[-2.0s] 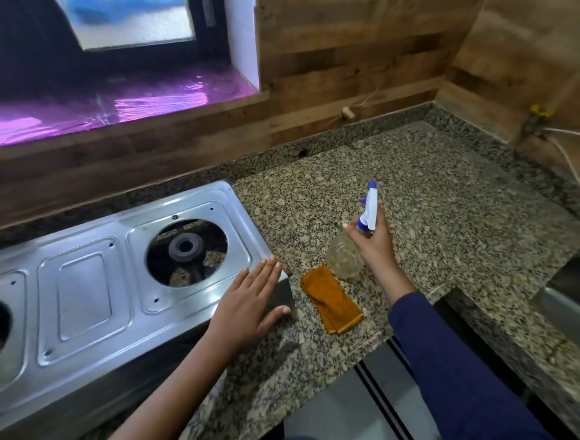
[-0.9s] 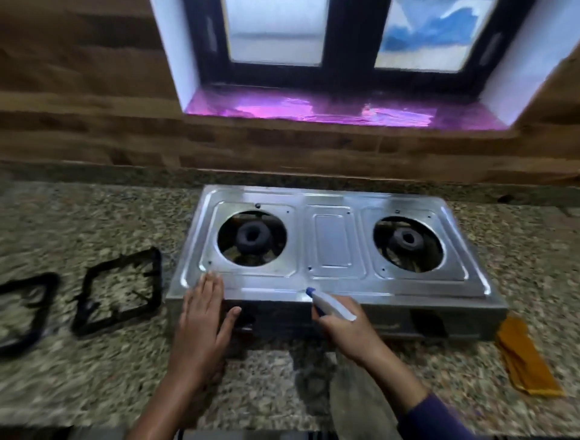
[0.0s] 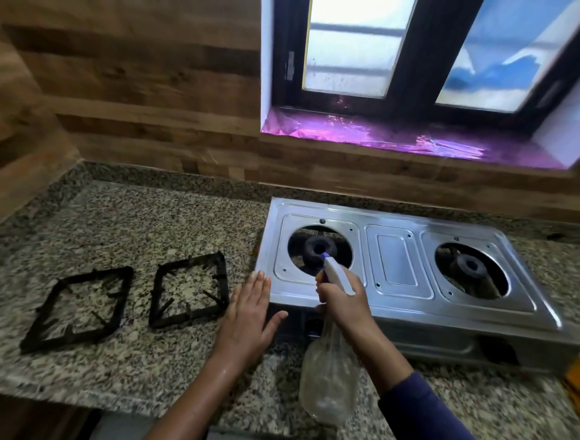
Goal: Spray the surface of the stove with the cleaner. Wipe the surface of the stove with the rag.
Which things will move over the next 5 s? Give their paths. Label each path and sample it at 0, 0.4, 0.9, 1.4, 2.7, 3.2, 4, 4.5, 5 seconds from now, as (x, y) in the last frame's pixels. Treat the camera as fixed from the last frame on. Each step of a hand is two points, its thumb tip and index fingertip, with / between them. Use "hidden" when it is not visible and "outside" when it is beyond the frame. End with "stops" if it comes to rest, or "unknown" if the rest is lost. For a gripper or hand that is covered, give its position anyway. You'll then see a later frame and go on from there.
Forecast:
clear spray bottle with white and blue nozzle: (331, 356) (387, 378) (451, 419) outside outside outside outside outside outside
left hand: (285, 310)/(266, 274) (336, 323)/(318, 292) (368, 327)/(349, 294) (370, 324)/(347, 294) (470, 320)/(439, 294) (468, 321)/(436, 295) outside/(556, 317) (577, 357)/(553, 319) outside/(563, 319)
right hand: (324, 290)/(323, 290) (395, 315)/(391, 309) (450, 349)/(457, 341) (481, 380)/(467, 364) outside/(577, 296) (570, 336)/(550, 323) outside outside outside/(578, 369)

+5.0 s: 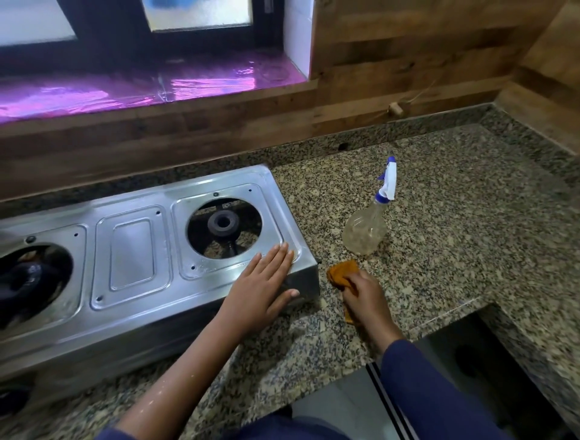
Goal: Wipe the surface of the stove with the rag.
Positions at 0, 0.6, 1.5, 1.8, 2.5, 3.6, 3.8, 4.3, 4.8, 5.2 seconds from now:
orange rag: (346, 283) (272, 251) (229, 274) (268, 242) (202, 183) (146, 198) (63, 217) (124, 212) (111, 297) (78, 210)
left hand: (296, 287)/(291, 249) (178, 310)/(165, 277) (127, 289)/(139, 256) (177, 274)/(173, 243) (184, 275)/(177, 249) (88, 311)/(81, 284) (93, 313)/(84, 284) (93, 314)/(87, 289) (53, 331)/(49, 299) (52, 328)/(50, 297)
right hand: (345, 290)/(342, 275) (274, 241)/(280, 213) (235, 262)/(246, 231) (272, 239)/(285, 211) (198, 173)/(204, 161) (146, 191)/(157, 171) (68, 217)/(76, 190) (139, 220)/(133, 197) (131, 306)/(110, 281) (84, 216)/(77, 193)

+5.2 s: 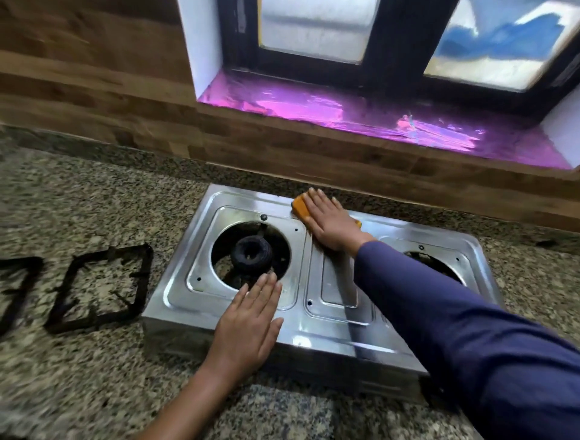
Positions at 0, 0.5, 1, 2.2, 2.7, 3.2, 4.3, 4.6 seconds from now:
orange rag: (313, 212) (295, 317) (302, 212) (224, 191) (178, 261) (274, 312) (184, 304) (307, 332)
left hand: (280, 315)/(278, 282) (235, 300)/(225, 264) (225, 295)/(217, 264) (182, 293)/(178, 262) (116, 268)/(136, 235) (169, 280)/(186, 248) (133, 233)/(181, 234) (192, 276)/(190, 245)
right hand: (307, 216)/(307, 193) (289, 330)/(276, 297) (294, 215)/(297, 193) (210, 192)/(222, 172) (166, 275)/(162, 243) (263, 324)/(263, 291) (179, 331)/(161, 301) (300, 355)/(291, 314)

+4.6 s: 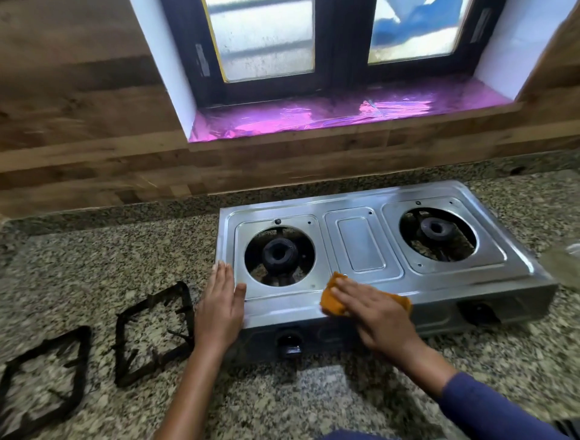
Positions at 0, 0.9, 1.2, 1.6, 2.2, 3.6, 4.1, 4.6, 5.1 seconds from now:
orange rag: (353, 298) (290, 204) (221, 218) (220, 218) (219, 255) (244, 238) (239, 253) (307, 303) (375, 285)
left hand: (242, 283)/(226, 263) (240, 283)/(224, 260) (238, 279)/(225, 258) (238, 280)/(225, 260) (144, 310)/(173, 283) (252, 232)/(237, 212) (240, 245)/(231, 226) (307, 302)/(282, 267) (342, 303)/(341, 285)
right hand: (355, 319)/(334, 289) (280, 209)/(278, 191) (210, 223)/(205, 207) (208, 218)/(203, 207) (208, 266)/(203, 261) (305, 264)/(297, 246) (304, 264)/(296, 249) (289, 273)/(279, 255) (352, 289)/(356, 285)

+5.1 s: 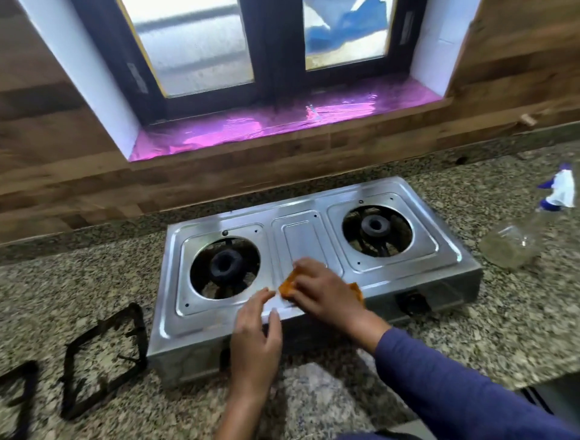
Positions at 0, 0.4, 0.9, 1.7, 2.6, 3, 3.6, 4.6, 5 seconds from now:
orange rag: (313, 289) (393, 266) (440, 254) (423, 216) (328, 193) (235, 213) (173, 282) (250, 307) (202, 322)
left hand: (274, 311)/(274, 293) (330, 323)/(325, 301) (353, 310)/(344, 296) (384, 301)/(383, 282) (244, 333)/(239, 314) (167, 353)/(160, 332) (151, 360)/(105, 312) (161, 334)/(161, 301) (158, 334)/(161, 302)
right hand: (290, 295)/(296, 289) (374, 278)/(370, 256) (425, 261)/(422, 239) (420, 225)/(416, 206) (317, 193)/(315, 184) (201, 215)/(211, 216) (141, 308)/(140, 295) (234, 322)/(238, 296) (182, 340)/(184, 313)

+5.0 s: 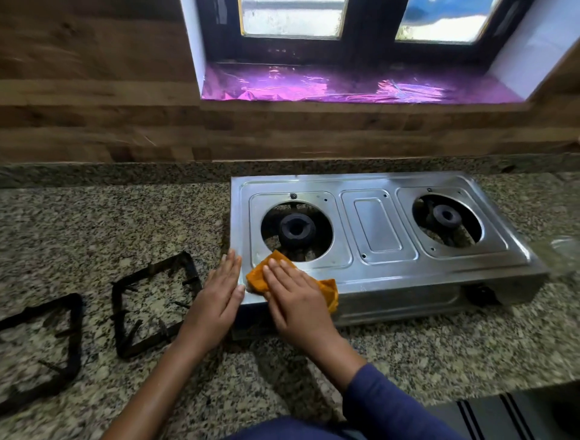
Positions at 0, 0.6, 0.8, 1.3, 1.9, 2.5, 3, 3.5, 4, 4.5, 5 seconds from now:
orange rag: (286, 281) (277, 266) (270, 252) (348, 244) (282, 199) (278, 202) (326, 240) (260, 274) (256, 225) (343, 269) (358, 273)
left hand: (244, 286)/(240, 255) (243, 285)/(239, 255) (243, 285)/(239, 255) (243, 285)/(240, 255) (243, 283)/(240, 254) (242, 283)/(240, 254) (241, 283)/(240, 254) (241, 284)/(239, 255) (242, 285)/(239, 254) (243, 284)/(239, 254) (304, 266)/(285, 237)
right hand: (268, 296)/(265, 269) (259, 277)/(259, 248) (253, 263)/(252, 235) (332, 242)/(339, 219) (272, 206)/(261, 205) (274, 209)/(267, 207) (336, 229)/(322, 222) (274, 255)/(272, 256) (255, 202)/(256, 201) (348, 262)/(331, 253) (366, 255)/(345, 243)

